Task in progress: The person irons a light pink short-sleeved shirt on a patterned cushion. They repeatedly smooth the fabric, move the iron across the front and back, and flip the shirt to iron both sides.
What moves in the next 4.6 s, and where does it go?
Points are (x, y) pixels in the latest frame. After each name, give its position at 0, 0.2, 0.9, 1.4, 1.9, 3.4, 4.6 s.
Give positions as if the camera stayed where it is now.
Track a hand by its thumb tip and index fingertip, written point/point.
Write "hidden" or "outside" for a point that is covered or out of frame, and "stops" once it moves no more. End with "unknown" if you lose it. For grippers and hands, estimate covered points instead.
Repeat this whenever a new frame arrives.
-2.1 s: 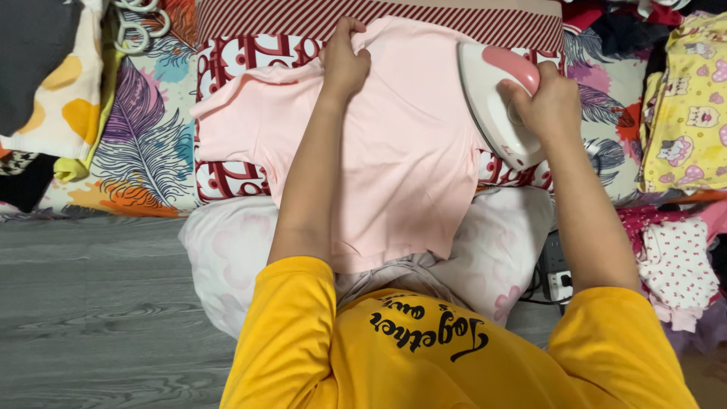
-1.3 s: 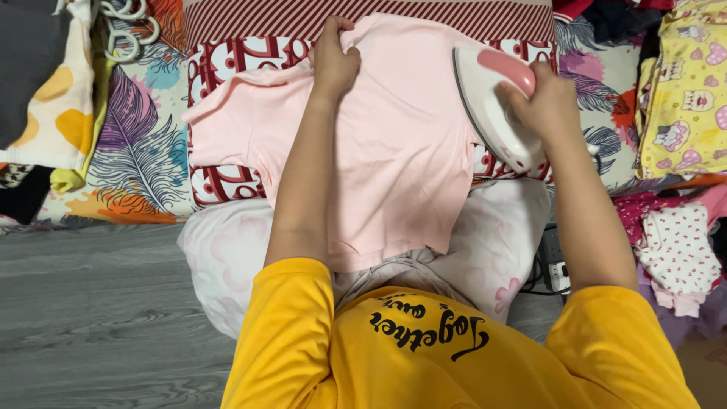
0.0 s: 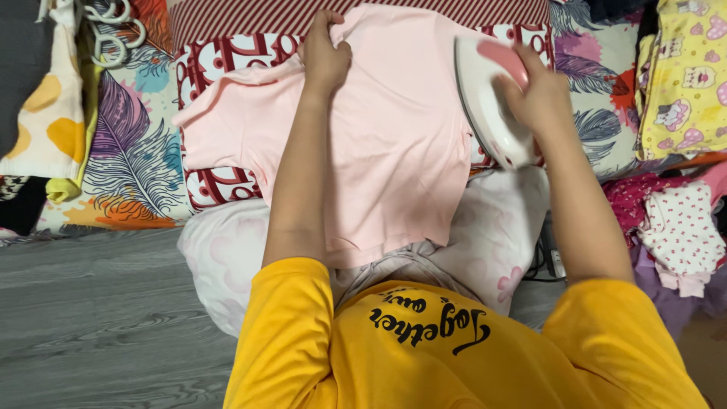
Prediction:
light pink short-sleeved shirt: (363, 136) (362, 138) (365, 136) (365, 137) (368, 134) (363, 122) (383, 119)
white and pink iron: (495, 97) (494, 104) (491, 66) (508, 83) (513, 85) (635, 45) (630, 57)
left hand: (342, 47)/(338, 22) (344, 48)/(339, 23) (356, 40)/(349, 28) (353, 42)/(350, 29) (352, 39)/(350, 25) (487, 115)/(479, 62) outside
right hand: (498, 78)/(517, 44) (498, 92)/(514, 57) (481, 45)/(502, 15) (502, 65)/(524, 34) (510, 66)/(533, 36) (618, 56)/(651, 54) (488, 58)/(516, 17)

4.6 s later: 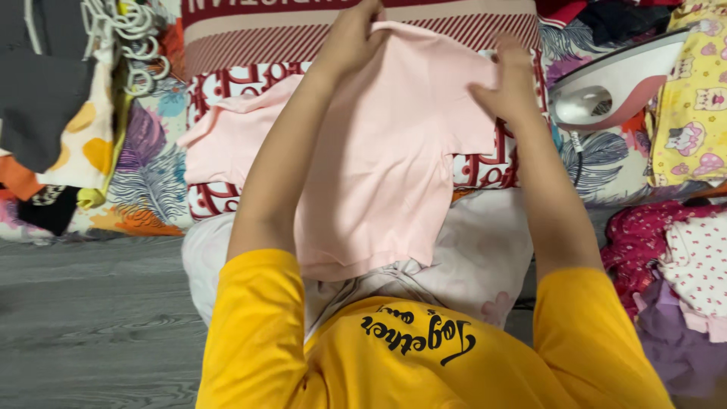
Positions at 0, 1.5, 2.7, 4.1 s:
light pink short-sleeved shirt: (375, 148) (359, 29) (340, 97) (310, 57)
left hand: (389, 29)/(377, 20) (250, 34)/(246, 16) (297, 65)/(269, 48) (267, 32)/(252, 9)
right hand: (480, 87)/(505, 48) (551, 52)/(556, 26) (412, 119)/(429, 122) (609, 63)/(654, 77)

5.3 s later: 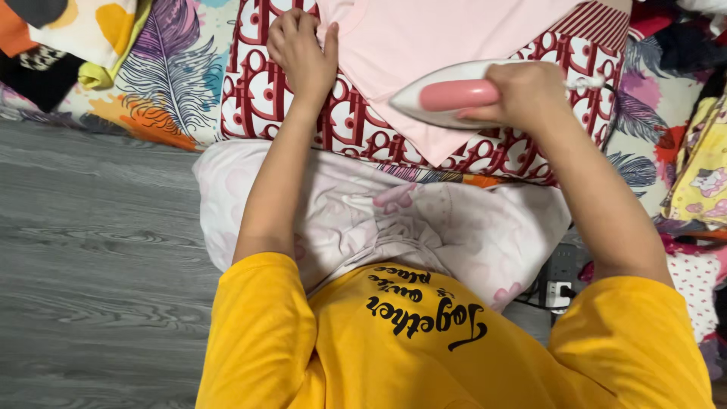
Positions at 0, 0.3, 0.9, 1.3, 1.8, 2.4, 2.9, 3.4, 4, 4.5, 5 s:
white and pink iron: (466, 94) (460, 104) (458, 126) (469, 156) (442, 100) (446, 99) (466, 109) (460, 112) (421, 72) (436, 84) (451, 103)
right hand: (462, 119)/(500, 90) (457, 119)/(498, 97) (443, 153)/(480, 130) (450, 186)/(487, 162) (425, 122)/(467, 96) (434, 124)/(473, 98) (457, 134)/(493, 107) (451, 132)/(483, 104) (413, 77)/(451, 48) (426, 90)/(468, 65) (438, 130)/(479, 108)

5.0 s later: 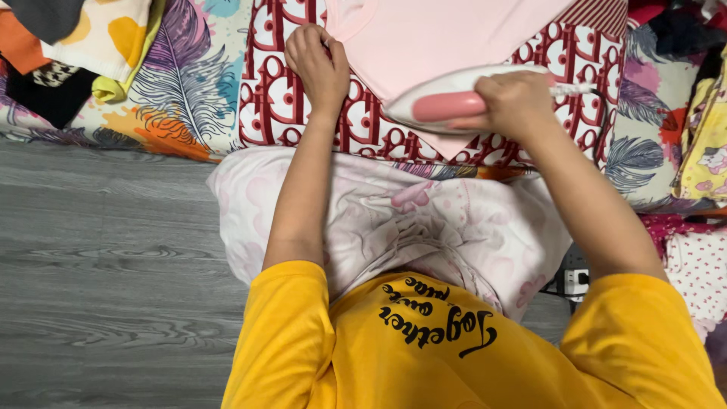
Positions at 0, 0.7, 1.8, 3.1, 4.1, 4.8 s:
white and pink iron: (468, 99) (475, 101) (482, 146) (528, 95) (506, 134) (484, 148)
right hand: (451, 126)/(492, 102) (456, 120)/(498, 97) (464, 177)/(494, 152) (527, 98)/(558, 86) (491, 157)/(520, 130) (463, 182)/(491, 152)

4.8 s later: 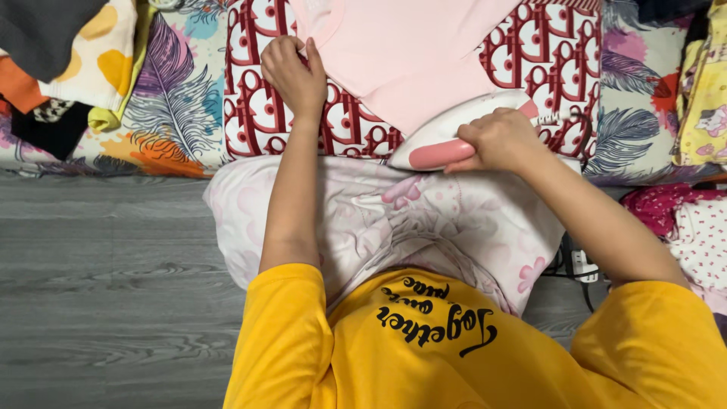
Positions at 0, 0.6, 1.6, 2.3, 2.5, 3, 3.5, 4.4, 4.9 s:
white and pink iron: (463, 134) (443, 138) (469, 88) (457, 95) (486, 83) (440, 88) (437, 95) (463, 140) (468, 90)
right hand: (446, 170)/(471, 137) (423, 175)/(451, 147) (467, 99)/(495, 78) (450, 114)/(480, 90) (478, 91)/(512, 76) (424, 96)/(462, 80) (421, 103)/(458, 87) (445, 161)/(474, 138) (460, 96)/(494, 81)

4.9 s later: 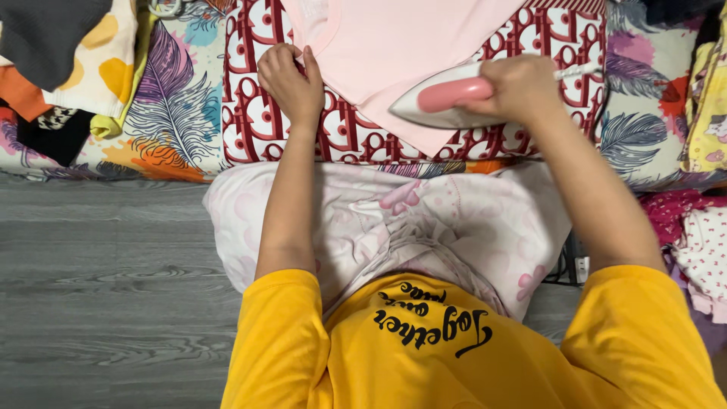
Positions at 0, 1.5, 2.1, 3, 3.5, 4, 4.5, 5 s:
white and pink iron: (468, 94) (481, 114) (469, 127) (425, 100) (438, 97) (446, 123) (551, 100) (671, 70)
left hand: (307, 49)/(298, 57) (308, 50)/(298, 58) (311, 54)/(299, 58) (307, 52)/(297, 57) (302, 50)/(295, 55) (308, 49)/(298, 52) (406, 150)/(426, 99) (409, 147)/(426, 94)
right hand: (460, 101)/(494, 85) (468, 145)/(496, 117) (451, 160)/(486, 136) (411, 124)/(448, 100) (428, 111)/(463, 88) (429, 152)/(463, 128) (555, 108)/(595, 89) (661, 77)/(672, 81)

